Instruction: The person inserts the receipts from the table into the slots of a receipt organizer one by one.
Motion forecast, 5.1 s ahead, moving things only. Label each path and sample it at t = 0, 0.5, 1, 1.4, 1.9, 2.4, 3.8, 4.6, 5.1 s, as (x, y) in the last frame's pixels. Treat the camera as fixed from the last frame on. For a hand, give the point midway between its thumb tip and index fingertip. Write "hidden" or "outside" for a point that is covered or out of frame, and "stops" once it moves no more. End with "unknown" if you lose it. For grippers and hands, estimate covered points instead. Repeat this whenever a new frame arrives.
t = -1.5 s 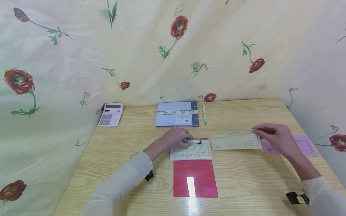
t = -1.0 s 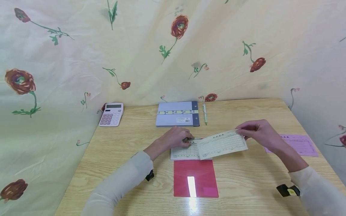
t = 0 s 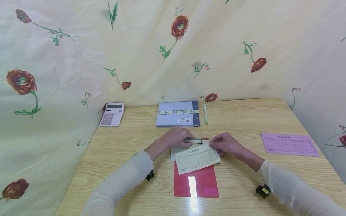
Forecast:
pale green paper receipt: (197, 159) (193, 157) (192, 156) (192, 155) (192, 155) (191, 152) (191, 150) stops

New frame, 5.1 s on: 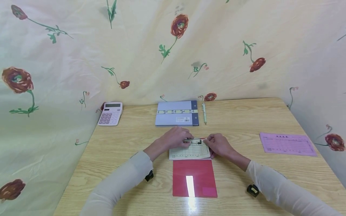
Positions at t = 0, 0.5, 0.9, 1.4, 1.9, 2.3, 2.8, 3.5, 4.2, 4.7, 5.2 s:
purple paper receipt: (288, 145) (288, 145) (288, 145) (288, 145) (288, 145) (288, 145) (288, 145) (288, 144) (291, 144) (283, 139) (275, 134)
right hand: (210, 143) (214, 139) (220, 135) (234, 123) (269, 115) (298, 118) (312, 129) (314, 137) (316, 137) unknown

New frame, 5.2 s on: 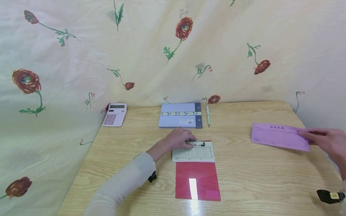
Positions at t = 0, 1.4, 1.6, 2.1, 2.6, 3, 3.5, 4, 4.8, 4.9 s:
purple paper receipt: (280, 137) (218, 155) (213, 158) (210, 161) (197, 159) (194, 158) (194, 158) (194, 155) (193, 152) (193, 152)
right hand: (306, 133) (235, 144) (229, 148) (226, 149) (217, 151) (215, 151) (214, 151) (214, 150) stops

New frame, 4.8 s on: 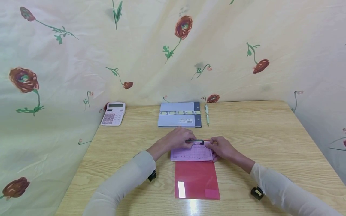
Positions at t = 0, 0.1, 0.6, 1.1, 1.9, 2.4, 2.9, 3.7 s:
left hand: (200, 143) (200, 143) (200, 143) (200, 143) (193, 138) (184, 145) (183, 159) unknown
right hand: (213, 147) (213, 147) (212, 147) (213, 147) (220, 142) (218, 145) (215, 155) unknown

